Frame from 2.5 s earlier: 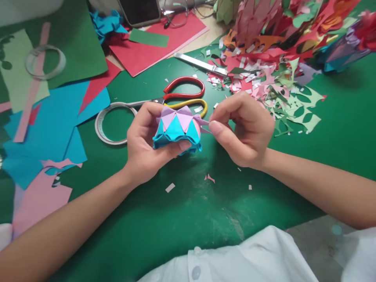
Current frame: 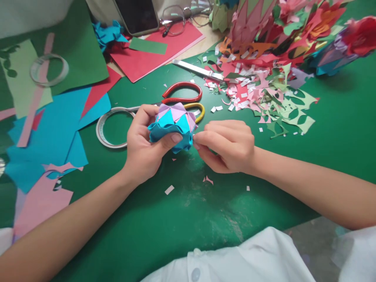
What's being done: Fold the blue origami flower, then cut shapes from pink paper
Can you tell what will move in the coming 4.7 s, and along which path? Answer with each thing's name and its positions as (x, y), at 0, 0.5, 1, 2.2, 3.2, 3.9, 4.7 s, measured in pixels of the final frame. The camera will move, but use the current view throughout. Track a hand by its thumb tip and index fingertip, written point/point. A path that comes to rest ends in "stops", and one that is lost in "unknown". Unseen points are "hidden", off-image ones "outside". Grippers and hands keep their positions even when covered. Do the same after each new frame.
blue and lilac origami flower: (172, 127) (167, 127) (163, 119) (166, 123) (182, 140) (185, 160) (162, 141)
left hand: (182, 137)/(167, 116) (163, 116)/(170, 114) (160, 113)/(163, 102) (164, 115)/(167, 102) (189, 141)/(179, 112) (201, 199)/(173, 124) (183, 158)/(157, 110)
right hand: (199, 141)/(198, 152) (195, 133)/(204, 136) (187, 141)/(199, 148) (186, 135)/(200, 141) (186, 147)/(170, 114) (167, 193)/(173, 146) (146, 173)/(155, 139)

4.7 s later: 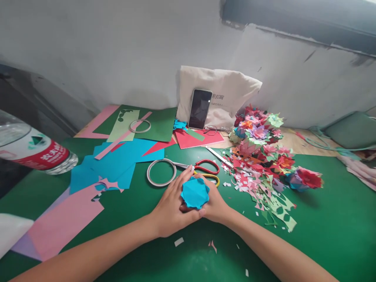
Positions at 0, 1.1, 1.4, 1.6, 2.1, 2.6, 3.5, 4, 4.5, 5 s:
blue and lilac origami flower: (194, 193) (194, 192) (195, 193) (201, 188) (189, 189) (185, 193) (185, 193) (185, 193) (187, 197) (188, 197)
left hand: (202, 212)/(196, 172) (202, 209)/(197, 172) (201, 212)/(195, 171) (190, 199)/(187, 168) (177, 192)/(180, 183) (177, 201)/(182, 202) (178, 200)/(180, 204) (178, 199)/(178, 199) (180, 202)/(181, 193) (180, 202)/(181, 194)
right hand: (181, 212)/(190, 190) (181, 211)/(188, 189) (181, 212)/(188, 185) (188, 206)/(194, 179) (183, 205)/(188, 176) (189, 205)/(183, 197) (188, 204)/(185, 207) (190, 203)/(187, 207) (188, 208)/(183, 203) (189, 207)/(185, 206)

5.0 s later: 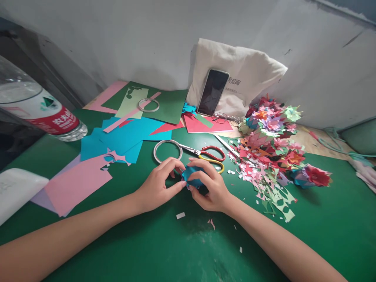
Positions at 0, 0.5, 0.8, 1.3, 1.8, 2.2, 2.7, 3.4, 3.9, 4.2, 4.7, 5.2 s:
blue and lilac origami flower: (192, 177) (191, 181) (191, 182) (191, 183) (189, 191) stops
left hand: (184, 181)/(186, 174) (179, 176)/(184, 164) (180, 177)/(186, 163) (182, 178)/(187, 165) (182, 176)/(182, 172) (182, 179)/(183, 174) (182, 179)/(183, 177) (183, 179)/(183, 178) (183, 178)/(183, 178) stops
right hand: (192, 186)/(190, 184) (192, 193)/(189, 183) (192, 183)/(193, 167) (195, 174)/(193, 173) (192, 180)/(187, 180) (190, 183)/(186, 183) stops

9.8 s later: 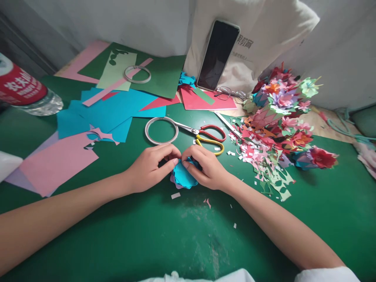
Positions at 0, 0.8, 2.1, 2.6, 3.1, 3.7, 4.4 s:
blue and lilac origami flower: (184, 174) (184, 174) (190, 168) (187, 160) (188, 161) (199, 158) (235, 142)
left hand: (177, 159)/(180, 163) (177, 159)/(178, 164) (188, 181)/(186, 160) (182, 172)/(182, 147) (181, 169)/(185, 149) (177, 158)/(180, 152) (176, 152)/(175, 152)
right hand: (185, 163)/(183, 165) (186, 164)/(185, 163) (195, 153)/(193, 157) (182, 186)/(182, 140) (177, 184)/(179, 139) (188, 169)/(200, 143) (244, 141)/(236, 134)

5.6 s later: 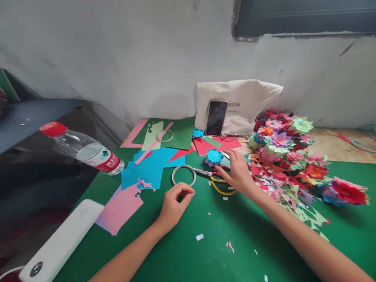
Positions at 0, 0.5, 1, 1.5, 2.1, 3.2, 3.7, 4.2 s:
left hand: (192, 192)/(193, 195) (194, 194)/(194, 197) (191, 197)/(192, 199) (190, 196)/(189, 189) (190, 193)/(190, 194) (181, 187)/(183, 191) stops
right hand: (217, 166)/(220, 151) (204, 229)/(202, 219) (199, 235)/(200, 234) (202, 232)/(203, 232) (207, 231)/(203, 232) (206, 230)/(203, 230) (205, 230)/(202, 229) (205, 229)/(201, 227)

